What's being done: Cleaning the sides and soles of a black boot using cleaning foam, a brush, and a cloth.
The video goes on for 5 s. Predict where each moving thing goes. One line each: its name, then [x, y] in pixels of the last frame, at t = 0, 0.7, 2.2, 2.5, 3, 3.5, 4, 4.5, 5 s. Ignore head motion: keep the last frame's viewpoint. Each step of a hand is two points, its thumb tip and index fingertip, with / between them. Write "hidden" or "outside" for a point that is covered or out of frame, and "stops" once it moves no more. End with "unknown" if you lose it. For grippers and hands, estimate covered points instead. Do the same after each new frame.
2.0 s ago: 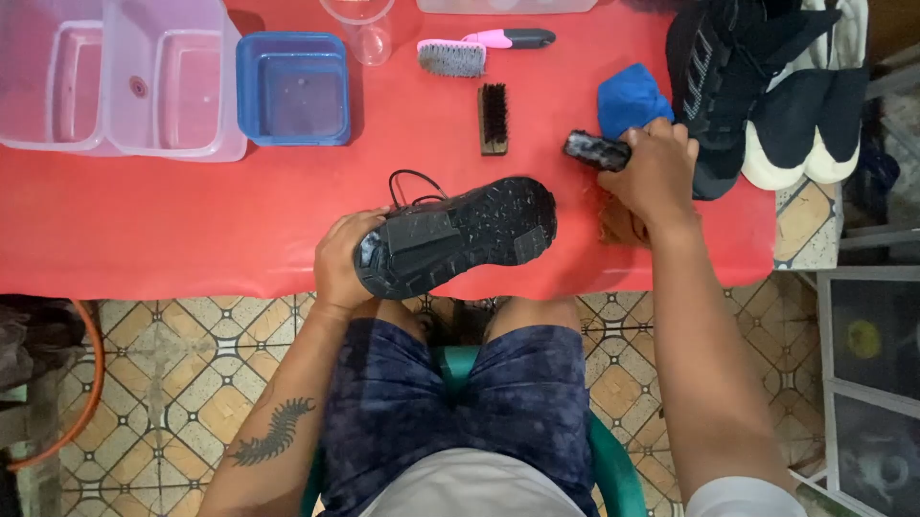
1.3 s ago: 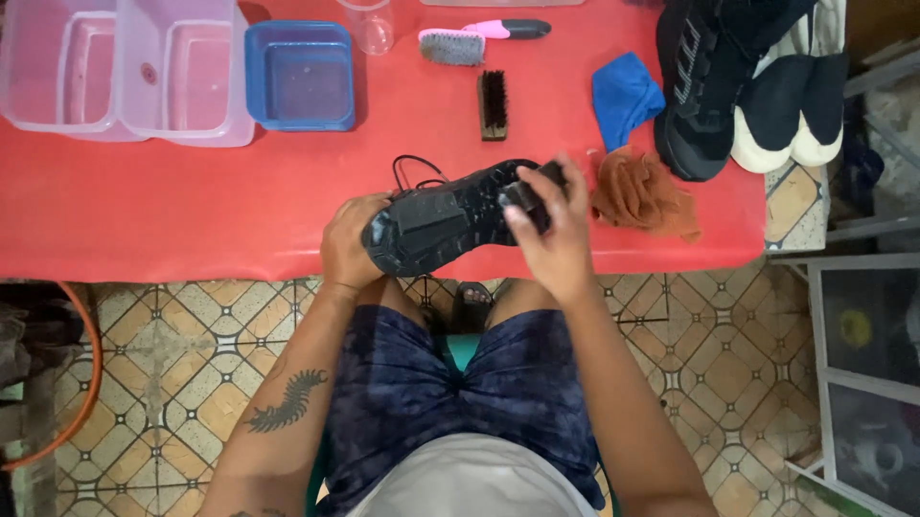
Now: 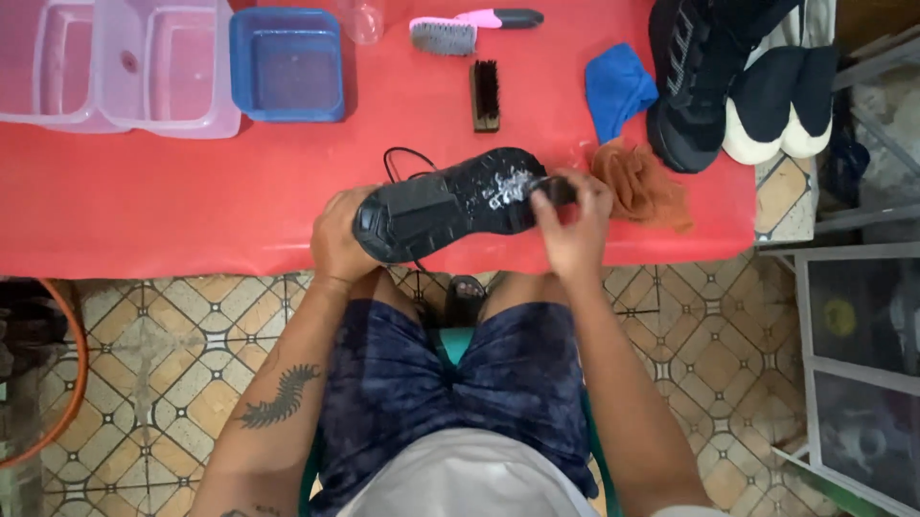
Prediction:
dark block scrubbing brush: [555, 188] [557, 202] [530, 224] [519, 232] [556, 218] [535, 222] [545, 205] [531, 196] [494, 211]
left hand: [396, 232]/[382, 189] [396, 226]/[383, 189] [397, 220]/[384, 185] [401, 231]/[384, 187] [401, 234]/[384, 190] [400, 234]/[378, 190] [405, 240]/[382, 191] [411, 246]/[380, 193] [407, 239]/[386, 193]
right hand: [535, 202]/[560, 178] [535, 214]/[565, 189] [498, 252]/[523, 213] [487, 260]/[511, 223] [525, 232]/[554, 206] [499, 249]/[525, 213] [507, 219]/[541, 187] [494, 217]/[518, 180] [459, 244]/[476, 195]

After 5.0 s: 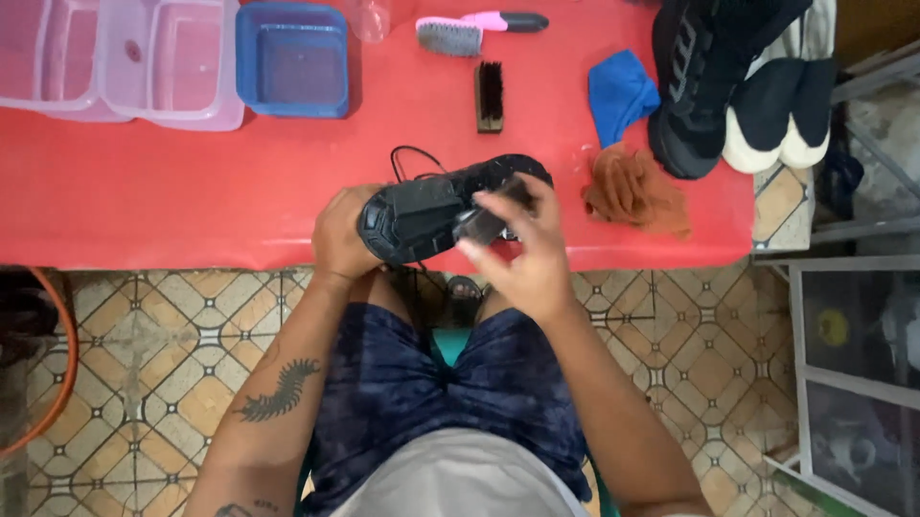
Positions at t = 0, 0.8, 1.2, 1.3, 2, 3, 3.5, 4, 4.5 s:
dark block scrubbing brush: [496, 211] [542, 173] [542, 168] [508, 178] [497, 166] [540, 151] [513, 148] [498, 163] [505, 162]
right hand: [460, 243]/[480, 195] [501, 193]/[532, 155] [500, 184]/[538, 148] [466, 203]/[501, 160] [461, 199]/[485, 150] [505, 169]/[535, 133] [478, 176]/[500, 130] [459, 193]/[482, 144] [469, 186]/[491, 141]

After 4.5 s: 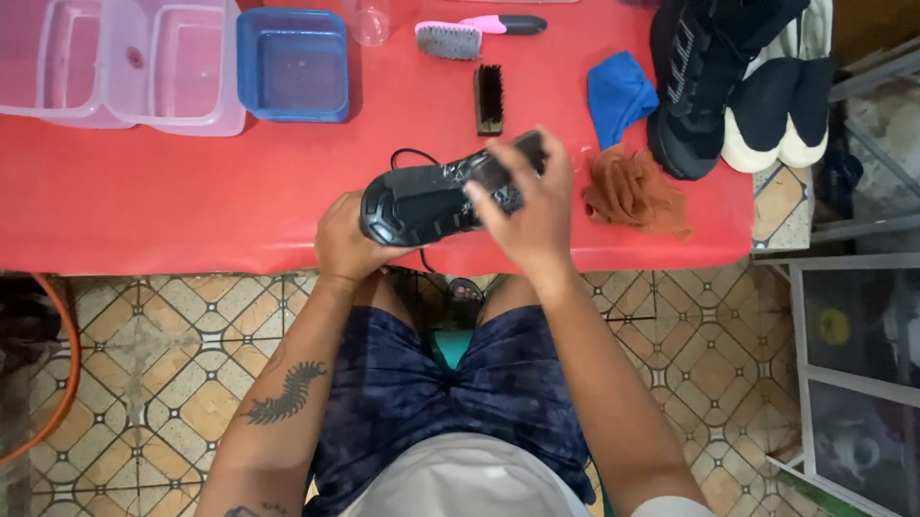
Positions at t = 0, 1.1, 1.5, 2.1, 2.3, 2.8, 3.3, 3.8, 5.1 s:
dark block scrubbing brush: [506, 164] [554, 148] [551, 141] [544, 129] [517, 148] [558, 166] [546, 153] [597, 152] [576, 188]
right hand: [470, 188]/[492, 142] [525, 159]/[553, 133] [516, 154]/[546, 121] [508, 151]/[528, 109] [486, 173]/[500, 125] [532, 174]/[555, 151] [520, 170]/[542, 137] [630, 143]/[611, 142] [559, 206]/[577, 172]

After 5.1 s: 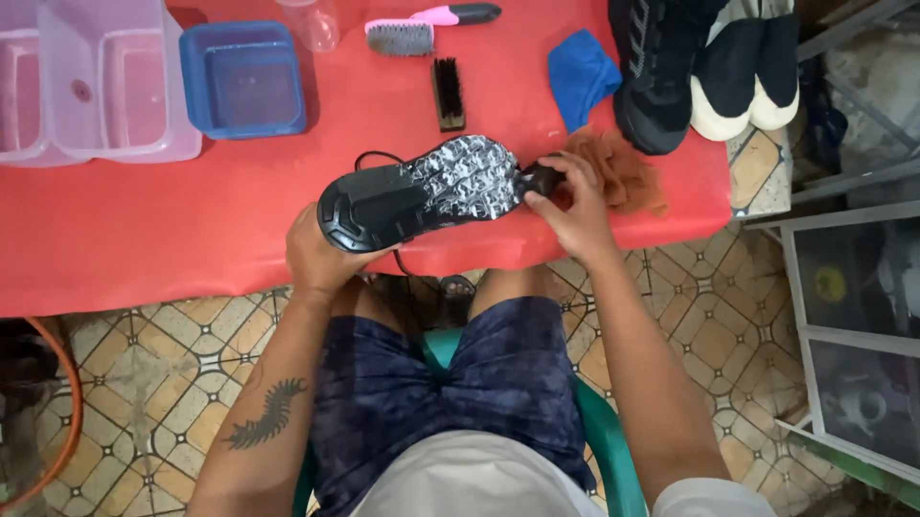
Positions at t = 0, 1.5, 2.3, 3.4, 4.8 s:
dark block scrubbing brush: [543, 178] [546, 197] [513, 193] [491, 184] [526, 163]
right hand: [528, 198]/[543, 162] [519, 217]/[547, 184] [486, 218]/[508, 175] [464, 220]/[472, 169] [511, 175]/[523, 139]

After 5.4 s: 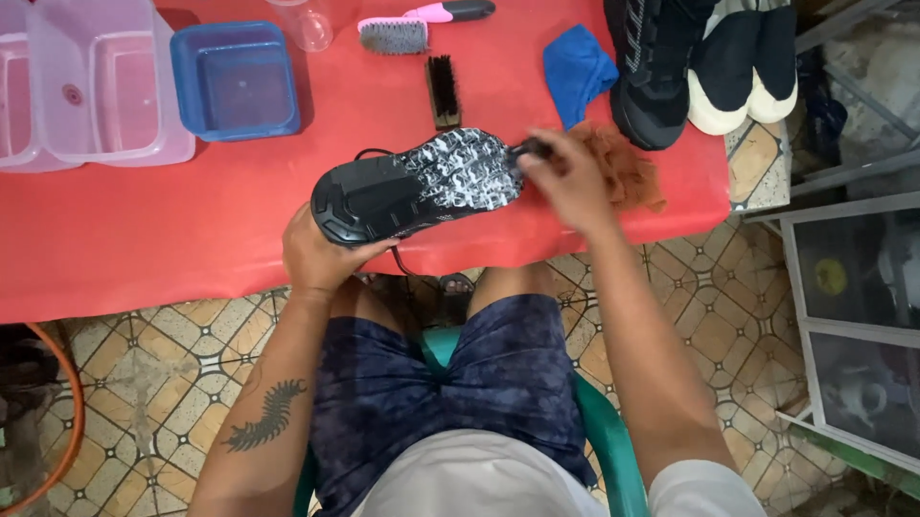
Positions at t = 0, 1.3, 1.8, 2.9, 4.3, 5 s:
dark block scrubbing brush: [535, 151] [536, 197] [536, 187] [471, 186] [456, 189] [459, 198]
right hand: [520, 157]/[527, 129] [524, 216]/[535, 177] [521, 200]/[539, 164] [432, 210]/[454, 171] [429, 214]/[446, 168] [428, 225]/[447, 183]

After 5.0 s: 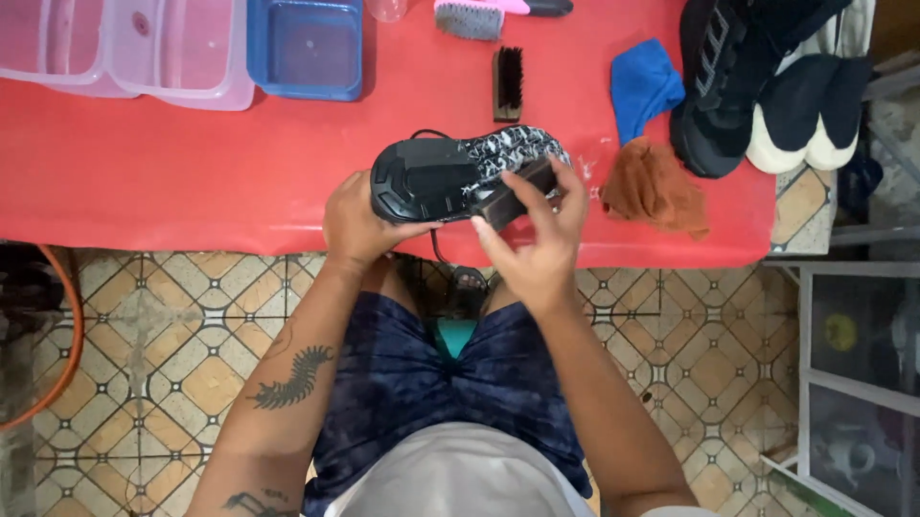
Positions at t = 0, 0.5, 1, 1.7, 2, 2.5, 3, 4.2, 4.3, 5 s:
dark block scrubbing brush: [516, 192] [535, 195] [509, 173] [525, 130] [517, 118] [479, 134] [496, 115] [478, 104] [444, 127] [456, 132]
right hand: [478, 215]/[508, 176] [492, 212]/[528, 179] [471, 200]/[500, 155] [486, 147]/[517, 106] [483, 137]/[504, 95] [447, 168]/[454, 111] [465, 142]/[473, 99] [443, 134]/[453, 85] [418, 169]/[415, 113] [426, 171]/[431, 115]

